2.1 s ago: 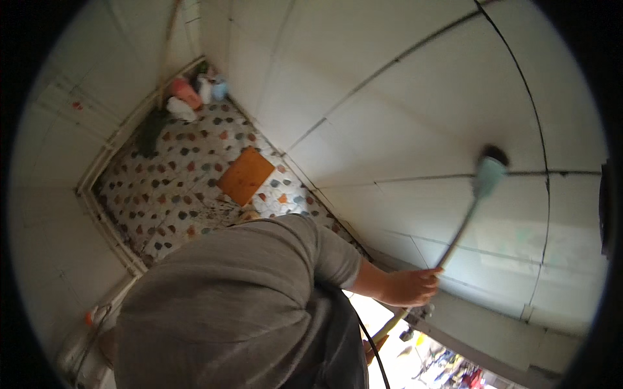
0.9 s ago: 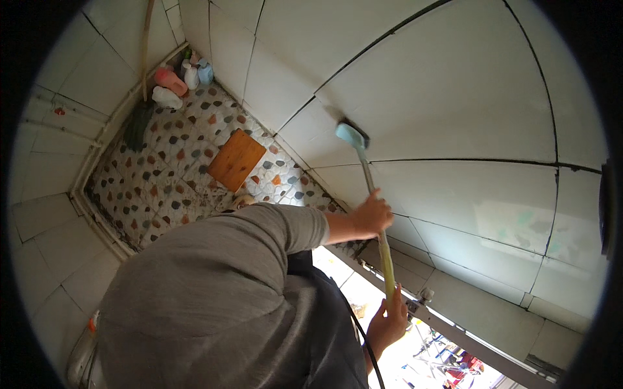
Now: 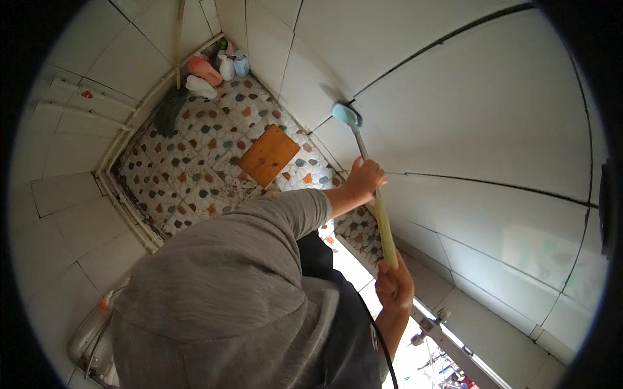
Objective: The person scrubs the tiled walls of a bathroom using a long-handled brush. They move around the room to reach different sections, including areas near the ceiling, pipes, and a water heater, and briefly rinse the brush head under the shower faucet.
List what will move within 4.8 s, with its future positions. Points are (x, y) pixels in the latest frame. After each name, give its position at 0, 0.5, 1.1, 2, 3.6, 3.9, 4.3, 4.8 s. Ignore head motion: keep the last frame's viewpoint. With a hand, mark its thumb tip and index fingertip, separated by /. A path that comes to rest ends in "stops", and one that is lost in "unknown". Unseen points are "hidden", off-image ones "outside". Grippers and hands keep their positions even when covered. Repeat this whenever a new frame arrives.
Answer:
long-handled scrub brush with blue head: (374, 185) (381, 190) (430, 286) (450, 324) (438, 260) (432, 250) (474, 267) (492, 270)
left hand: (383, 184)/(377, 181) (396, 205)/(389, 202) (434, 278)/(429, 266) (423, 342)/(430, 340) (430, 263)/(417, 268) (434, 286)/(423, 281) (468, 267)/(460, 277) (492, 267)/(482, 282)
right hand: (394, 270)/(389, 244) (383, 303)/(393, 276) (389, 385)/(416, 373) (349, 372)/(354, 360) (419, 271)/(412, 258) (421, 241)/(424, 233) (475, 260)/(473, 251) (494, 260)/(492, 247)

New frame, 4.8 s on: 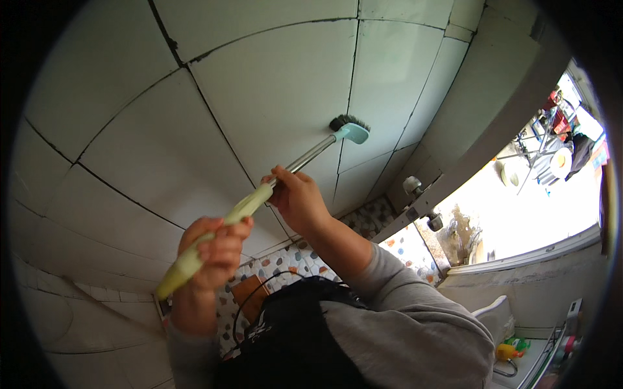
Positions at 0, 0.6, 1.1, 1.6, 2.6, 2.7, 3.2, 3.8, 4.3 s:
long-handled scrub brush with blue head: (271, 185) (246, 231) (222, 264) (220, 262) (216, 293) (213, 308) (210, 273) (204, 277) (161, 307)
left hand: (219, 226)/(247, 224) (210, 268)/(233, 263) (191, 309)/(212, 304) (206, 284)/(222, 279) (218, 328)/(228, 327) (219, 348)/(228, 346) (212, 289)/(217, 284) (234, 275)/(237, 276) (169, 307)/(183, 296)
right hand: (279, 168)/(270, 170) (256, 201)/(250, 207) (223, 241)/(220, 252) (216, 247)/(214, 254) (210, 264)/(212, 274) (210, 269)/(210, 280) (203, 254)/(204, 260) (190, 269)/(187, 273) (149, 284)/(158, 278)

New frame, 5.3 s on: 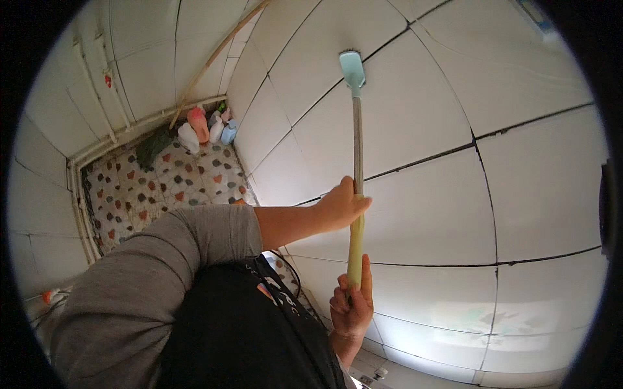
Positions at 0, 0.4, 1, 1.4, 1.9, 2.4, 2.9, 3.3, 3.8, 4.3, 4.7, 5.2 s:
long-handled scrub brush with blue head: (358, 180) (384, 186) (346, 101) (346, 163) (336, 131) (278, 171) (291, 179) (282, 127) (296, 111) (271, 85) (272, 119) (249, 108)
left hand: (367, 196)/(354, 195) (389, 163)/(387, 175) (357, 87)/(354, 101) (360, 154)/(351, 166) (357, 116)/(345, 124) (283, 173)/(276, 168) (299, 180)/(288, 190) (293, 124)/(284, 134) (302, 109)/(295, 121) (284, 81)/(277, 92) (284, 125)/(273, 138) (259, 116)/(255, 122)
right hand: (354, 283)/(364, 259) (384, 305)/(388, 288) (305, 224)/(328, 221) (247, 281)/(277, 280) (236, 229)/(265, 225) (207, 233)/(227, 235) (205, 259)/(231, 249) (224, 190)/(247, 176) (199, 179)/(227, 169) (228, 133)/(250, 121) (214, 159)/(237, 147) (230, 125)/(242, 119)

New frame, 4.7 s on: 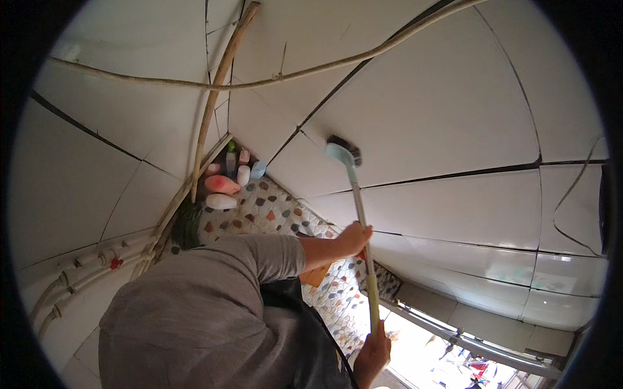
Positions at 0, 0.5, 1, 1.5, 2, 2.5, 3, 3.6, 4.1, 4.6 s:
long-handled scrub brush with blue head: (365, 235) (310, 200) (355, 239) (300, 205) (342, 232) (299, 202) (300, 169) (313, 158) (384, 154) (385, 198)
left hand: (373, 227)/(362, 236) (311, 184)/(310, 190) (357, 224)/(353, 232) (307, 207)/(304, 208) (353, 238)/(355, 249) (304, 194)/(306, 202) (307, 160)/(310, 168) (321, 148)/(323, 158) (404, 157)/(397, 161) (399, 210)/(389, 208)
right hand: (369, 337)/(382, 322) (333, 271)/(339, 255) (369, 310)/(378, 296) (318, 249)/(325, 236) (356, 307)/(349, 292) (307, 244)/(304, 238) (329, 228)/(320, 219) (362, 239)/(341, 223) (413, 313)/(394, 271) (394, 316)/(384, 289)

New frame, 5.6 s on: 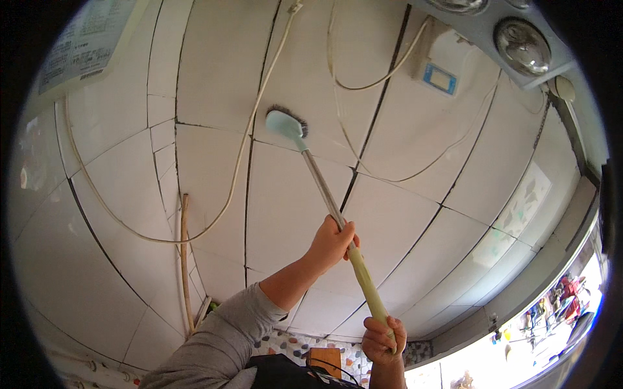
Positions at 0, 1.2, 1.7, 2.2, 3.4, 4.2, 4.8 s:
long-handled scrub brush with blue head: (341, 226) (402, 320) (422, 309) (392, 332) (402, 330) (291, 325) (198, 324)
left hand: (353, 224)/(348, 227) (405, 334)/(395, 332) (427, 310)/(420, 309) (392, 334)/(387, 330) (411, 339)/(405, 335) (300, 323)/(291, 324) (210, 323)/(210, 326)
right hand: (391, 317)/(383, 316) outside/(398, 382) (399, 372)/(413, 360) outside/(380, 378) outside/(413, 388) (342, 373)/(331, 374) (260, 371)/(252, 364)

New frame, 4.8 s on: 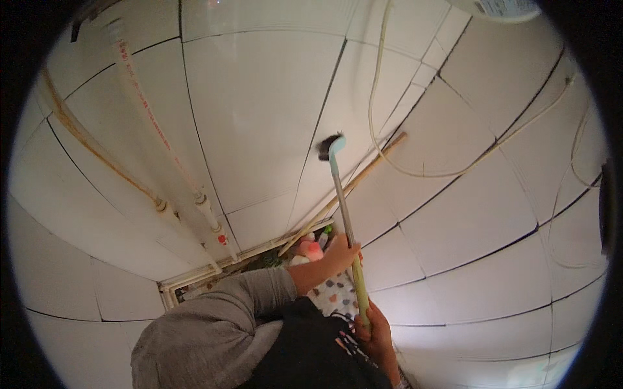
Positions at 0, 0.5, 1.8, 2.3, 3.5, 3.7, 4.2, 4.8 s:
long-handled scrub brush with blue head: (349, 238) (359, 226) (336, 243) (330, 237) (325, 247) (342, 250) (341, 244) (365, 238)
left hand: (361, 245)/(355, 247) (373, 241)/(371, 242) (341, 236)/(351, 245) (343, 235)/(348, 240) (337, 245)/(340, 250) (355, 255)/(354, 259) (346, 255)/(345, 253) (326, 263)/(321, 251)
right hand: (369, 310)/(362, 299) (380, 311)/(382, 294) (396, 273)/(386, 257) (396, 272)/(387, 255) (388, 281)/(383, 265) (400, 293)/(395, 278) (364, 302)/(356, 277) (383, 282)/(383, 289)

